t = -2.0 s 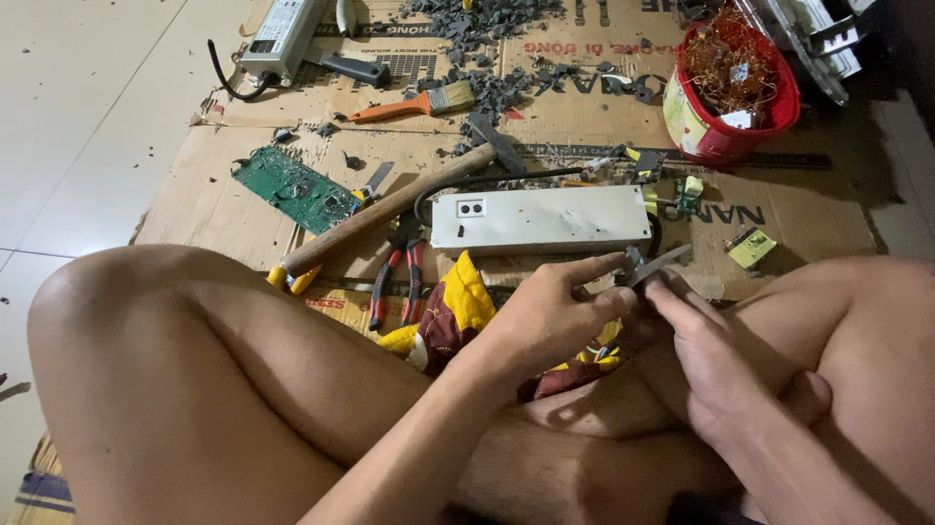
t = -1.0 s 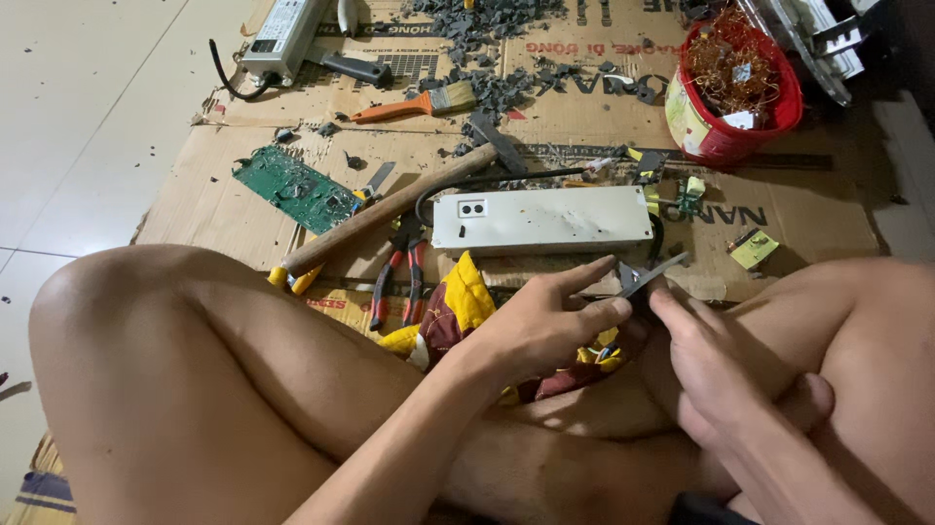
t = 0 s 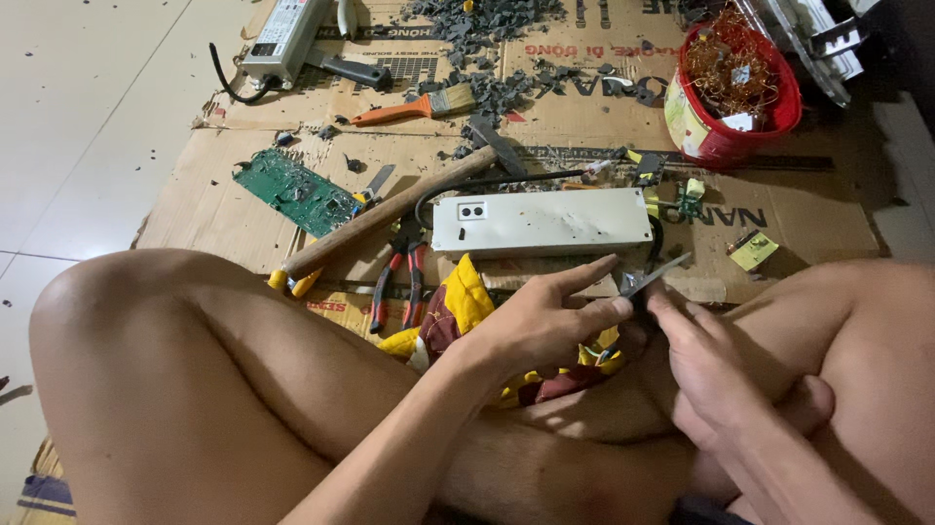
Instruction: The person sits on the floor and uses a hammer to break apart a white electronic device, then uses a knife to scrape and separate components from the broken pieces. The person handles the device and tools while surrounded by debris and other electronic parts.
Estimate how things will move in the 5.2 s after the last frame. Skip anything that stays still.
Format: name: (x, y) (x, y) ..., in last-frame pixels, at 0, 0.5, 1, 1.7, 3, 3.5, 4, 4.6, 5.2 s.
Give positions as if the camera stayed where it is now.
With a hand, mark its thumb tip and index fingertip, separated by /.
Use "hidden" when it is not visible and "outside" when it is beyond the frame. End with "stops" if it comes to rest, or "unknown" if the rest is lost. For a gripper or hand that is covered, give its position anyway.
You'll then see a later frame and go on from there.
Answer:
yellow-handled knife: (624, 296) (625, 294) (618, 277) (625, 290) (623, 287) (613, 289) (559, 275) (610, 298) (606, 289)
left hand: (627, 304)/(618, 257) (637, 308)/(628, 262) (627, 282)/(621, 256) (633, 292)/(645, 289) (634, 296)/(620, 285) (622, 302)/(620, 270) (578, 270)/(554, 252) (615, 307)/(621, 281) (617, 301)/(617, 282)
right hand: (646, 284)/(623, 289) (649, 287)/(636, 307) (647, 281)/(629, 271) (646, 283)/(630, 276) (640, 287)/(637, 296) (633, 290)/(628, 295) (644, 289)/(632, 283) (630, 291)/(605, 280) (626, 295)/(608, 290)

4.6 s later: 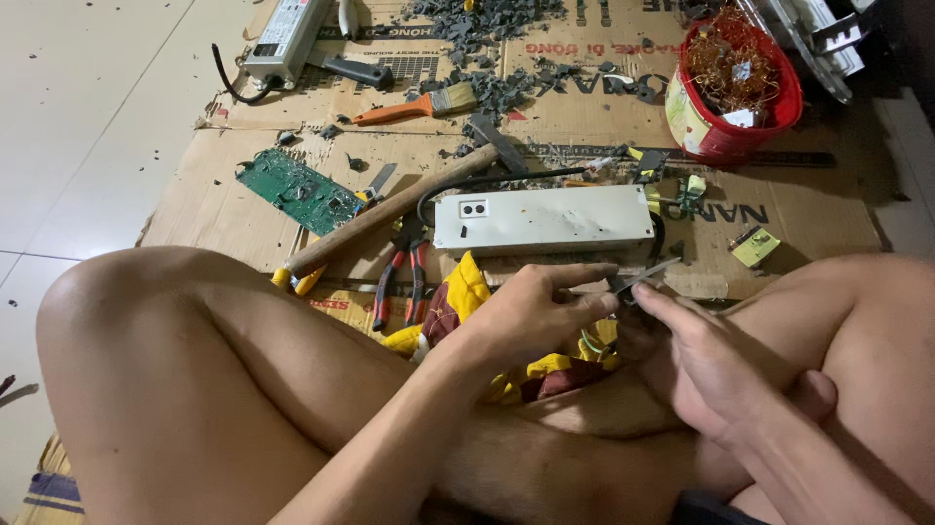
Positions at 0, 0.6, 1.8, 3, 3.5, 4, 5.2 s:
left hand: (615, 302)/(622, 277) (618, 296)/(618, 278) (622, 298)/(615, 260) (617, 293)/(617, 278) (622, 292)/(611, 293) (624, 295)/(611, 291) (613, 294)/(609, 267)

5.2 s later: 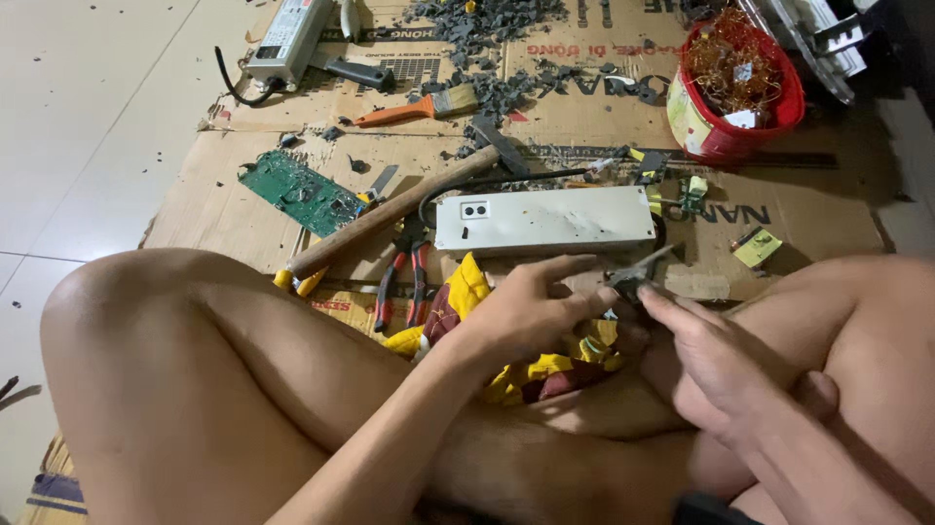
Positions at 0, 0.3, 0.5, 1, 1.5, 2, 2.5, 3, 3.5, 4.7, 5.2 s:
yellow-handled knife: (603, 286) (612, 290) (608, 288) (576, 265) (614, 290) (616, 291) (616, 290) (607, 283) (566, 288) (559, 288) (557, 295)
left hand: (614, 295)/(610, 268) (618, 297)/(613, 267) (614, 294)/(608, 270) (586, 264)/(575, 251) (619, 294)/(625, 285) (621, 293)/(628, 284) (625, 298)/(616, 285) (617, 289)/(629, 294) (616, 290)/(606, 297) (595, 283)/(584, 302) (591, 281)/(580, 304)
right hand: (634, 286)/(605, 284) (635, 290)/(616, 285) (635, 287)/(615, 286) (635, 290)/(608, 271) (627, 301)/(618, 277) (628, 296)/(628, 280) (633, 299)/(617, 282) (632, 293)/(615, 282) (634, 301)/(624, 267) (633, 286)/(632, 281) (622, 291)/(619, 284)

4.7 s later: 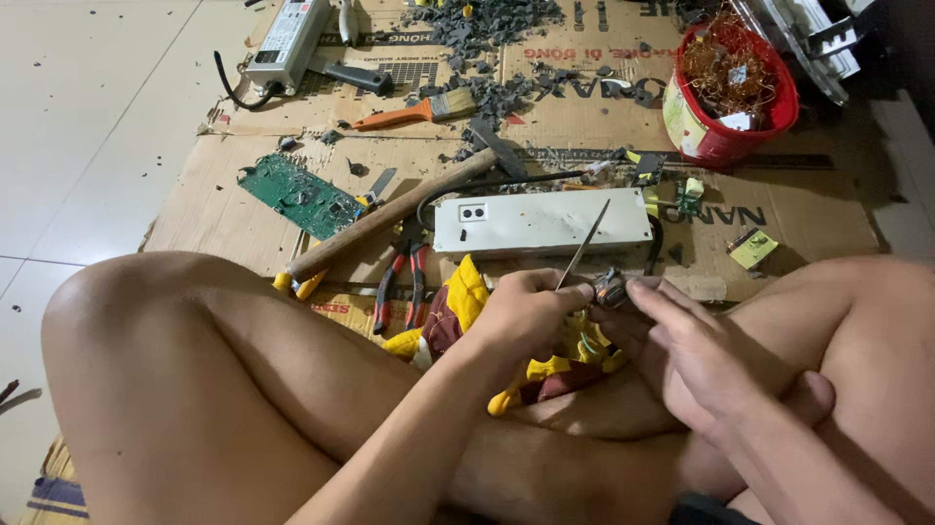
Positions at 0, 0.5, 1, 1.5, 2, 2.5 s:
yellow-handled knife: (557, 290) (554, 297) (553, 304) (560, 299) (595, 282) (634, 299)
small gray-coated copper coil: (609, 289) (605, 283) (603, 285) (608, 286) (620, 286) (641, 281)
left hand: (592, 285)/(582, 304) (588, 283)/(577, 305) (582, 292)/(581, 309) (596, 281)/(591, 307) (598, 269)/(589, 272) (628, 300)/(628, 260)
right hand: (630, 287)/(629, 283) (620, 293)/(616, 285) (606, 283)/(601, 264) (603, 284)/(591, 261) (626, 292)/(617, 261) (653, 287)/(643, 268)

